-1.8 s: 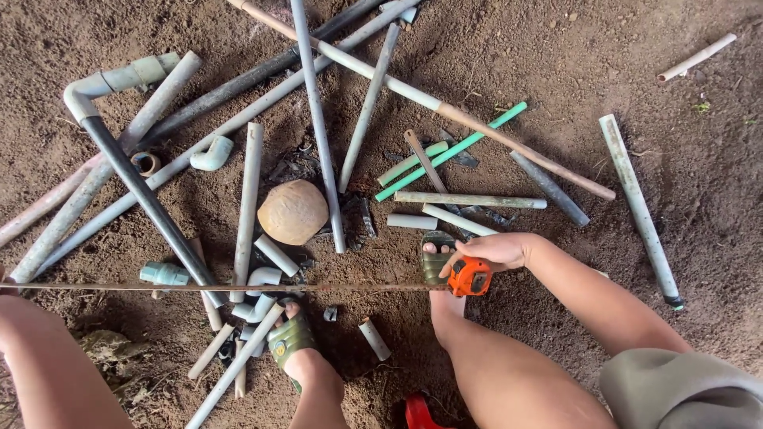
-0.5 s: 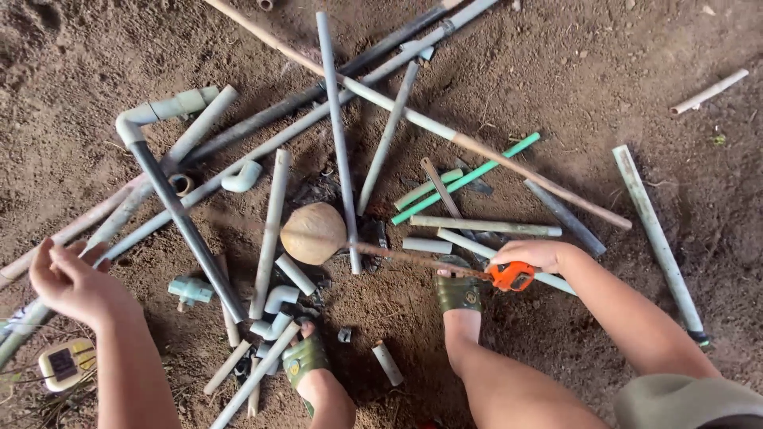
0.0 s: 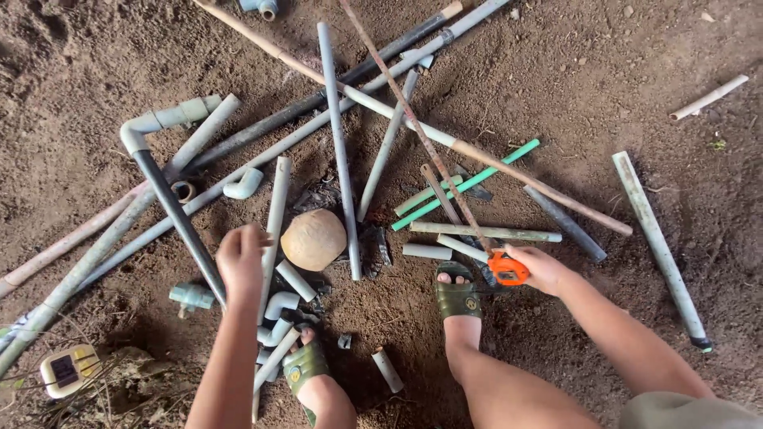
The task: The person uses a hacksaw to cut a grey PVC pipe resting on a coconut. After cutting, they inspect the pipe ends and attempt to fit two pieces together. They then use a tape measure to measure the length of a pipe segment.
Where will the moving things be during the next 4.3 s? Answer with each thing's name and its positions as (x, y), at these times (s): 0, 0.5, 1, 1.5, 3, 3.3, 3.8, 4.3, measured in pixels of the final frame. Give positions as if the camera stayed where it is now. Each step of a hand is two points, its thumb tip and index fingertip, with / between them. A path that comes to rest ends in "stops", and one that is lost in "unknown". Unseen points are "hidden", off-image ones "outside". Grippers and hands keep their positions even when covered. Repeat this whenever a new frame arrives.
orange tape measure: (508, 269) (488, 280) (475, 284) (471, 289) (469, 284) (465, 276) (436, 272) (430, 277)
left hand: (251, 226)/(263, 233) (337, 210)/(334, 211) (337, 205)/(333, 204) (347, 199)/(336, 197) (346, 185)/(334, 179) (360, 180)/(346, 178) (405, 198)/(402, 202) (389, 205)/(387, 209)
right hand: (500, 248)/(490, 256) (478, 259)/(476, 266) (465, 262)/(464, 269) (461, 269)/(461, 275) (462, 263)/(457, 270) (456, 257)/(454, 260) (416, 264)/(424, 252) (417, 267)/(419, 255)

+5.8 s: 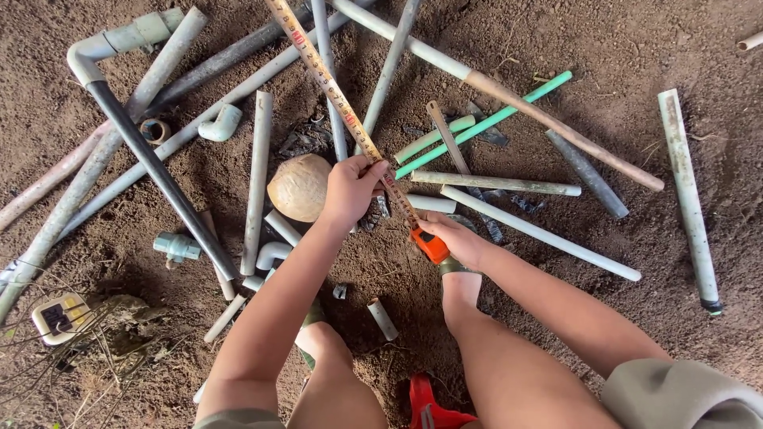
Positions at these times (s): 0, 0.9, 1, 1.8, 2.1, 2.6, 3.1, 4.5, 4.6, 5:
orange tape measure: (429, 244) (424, 253) (422, 251) (416, 230) (412, 213) (406, 220) (408, 226) (413, 230) (412, 230) (422, 231)
left hand: (383, 162)/(381, 168) (381, 165)/(378, 170) (377, 164)/(375, 169) (376, 167)/(375, 173) (393, 184)/(393, 189) (390, 195)/(391, 200) (394, 199)/(393, 213) (402, 206)/(402, 215) (401, 205)/(401, 214) (415, 198)/(401, 194)
right hand: (417, 223)/(412, 220) (413, 240)/(416, 220) (412, 239)/(413, 219) (399, 252)/(405, 213) (397, 233)/(401, 197) (412, 208)/(400, 195) (409, 217)/(402, 196) (412, 218)/(417, 215) (411, 218)/(418, 217) (424, 213)/(418, 208)

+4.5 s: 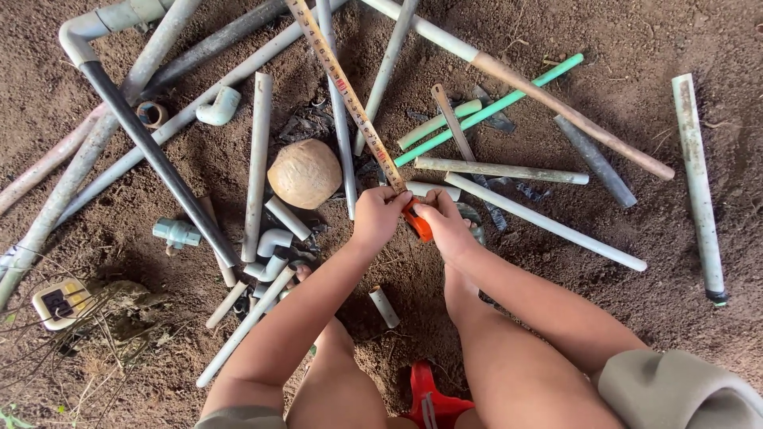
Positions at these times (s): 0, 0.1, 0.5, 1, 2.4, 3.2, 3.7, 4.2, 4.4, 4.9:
orange tape measure: (417, 220) (416, 220) (427, 221) (454, 226) (448, 242) (424, 243) (425, 243) (391, 238) (395, 229) (385, 234)
straight grey PVC pipe segment: (335, 81) (335, 81) (335, 81) (335, 81) (267, 37) (148, 25) (141, 17) (177, 44) (180, 48) (211, 63)
left hand: (407, 196)/(407, 205) (405, 195)/(405, 204) (420, 188)/(406, 183) (342, 111)/(329, 113) (318, 164)/(325, 152) (263, 167)/(272, 149) (265, 166)/(272, 144) (277, 150)/(277, 123) (279, 147)/(276, 115) (267, 145)/(272, 113)
right hand: (417, 208)/(422, 205) (416, 208)/(423, 207) (430, 203)/(423, 197) (457, 206)/(449, 204) (456, 221)/(439, 222) (428, 229)/(413, 226) (429, 228)/(413, 225) (394, 224)/(386, 219) (399, 215)/(391, 208) (386, 227)/(377, 214)

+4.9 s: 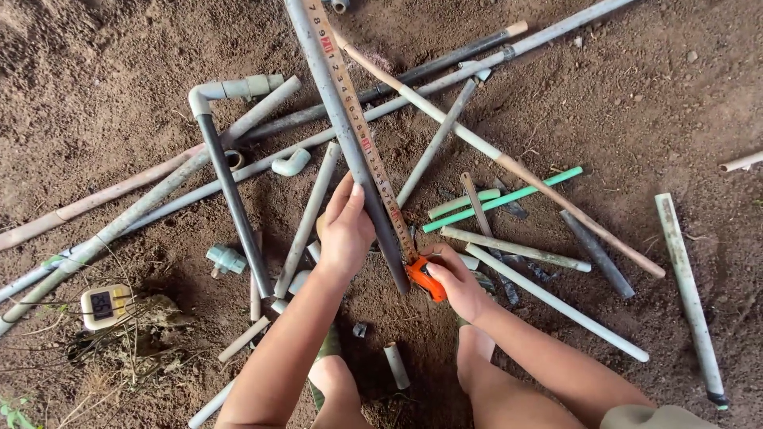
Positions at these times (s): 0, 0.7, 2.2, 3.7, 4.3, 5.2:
orange tape measure: (426, 276) (423, 281) (427, 293) stops
straight grey PVC pipe segment: (341, 129) (322, 134) (298, 155) (312, 159) (308, 152) (300, 156)
left hand: (356, 189)/(361, 168) (373, 187)/(372, 180) (340, 187)/(329, 170) (356, 193)/(349, 173) (359, 193)/(355, 178) (325, 190)/(329, 178)
right hand: (430, 269)/(420, 260) (420, 272)/(412, 261) (422, 289)/(416, 270) (419, 280)/(437, 282) (421, 284)/(414, 277) (414, 309)/(425, 264)

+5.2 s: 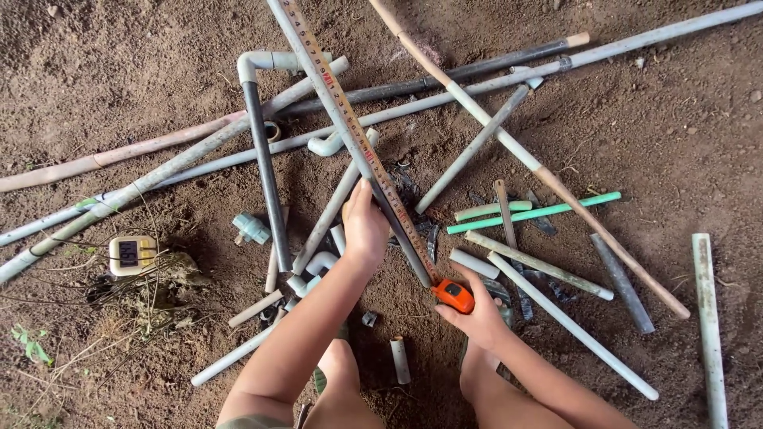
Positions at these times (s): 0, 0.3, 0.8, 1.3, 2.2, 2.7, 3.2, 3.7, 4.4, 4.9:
orange tape measure: (453, 296) (463, 282) (456, 280) (460, 284) (551, 257) (575, 258) (634, 233) (544, 169) (556, 213) (539, 191)
straight grey PVC pipe segment: (348, 137) (352, 132) (335, 134) (328, 136) (340, 143) (338, 141) (327, 149) (252, 201) (258, 207) (250, 203)
left hand: (368, 175)/(372, 164) (375, 172)/(381, 156) (343, 158)/(359, 141) (360, 169)/(359, 157) (352, 187)/(354, 182) (350, 190)/(353, 180) (338, 191)/(344, 189) (261, 220)/(271, 215) (268, 226)/(273, 219) (260, 220)/(264, 217)
right hand: (435, 308)/(451, 265) (448, 294)/(453, 261) (439, 301)/(445, 257) (445, 298)/(448, 263) (538, 249)/(551, 238) (559, 250)/(577, 238) (617, 228)/(639, 216) (534, 177)/(542, 165) (533, 214)/(553, 189) (515, 195)/(545, 166)

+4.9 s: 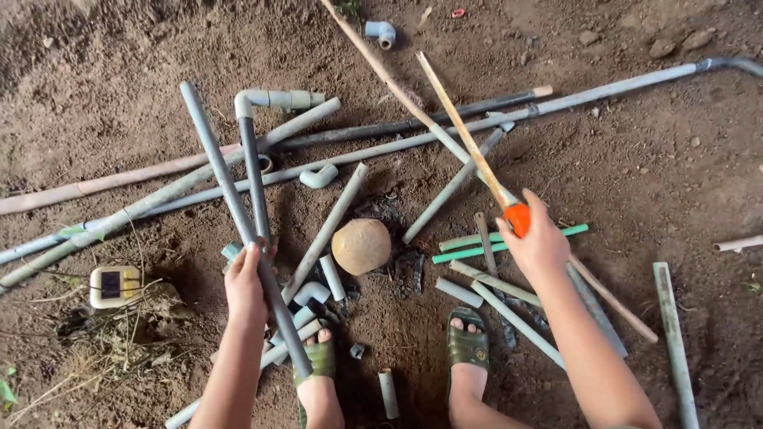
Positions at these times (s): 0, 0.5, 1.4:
orange tape measure: (517, 219) (570, 230) (554, 233)
straight grey PVC pipe segment: (246, 230) (242, 254) (243, 254)
left hand: (256, 247)/(258, 243) (248, 256)/(253, 258) (252, 258)/(255, 262)
right hand: (497, 223)/(522, 197) (556, 226)/(586, 212) (539, 232)/(565, 214)

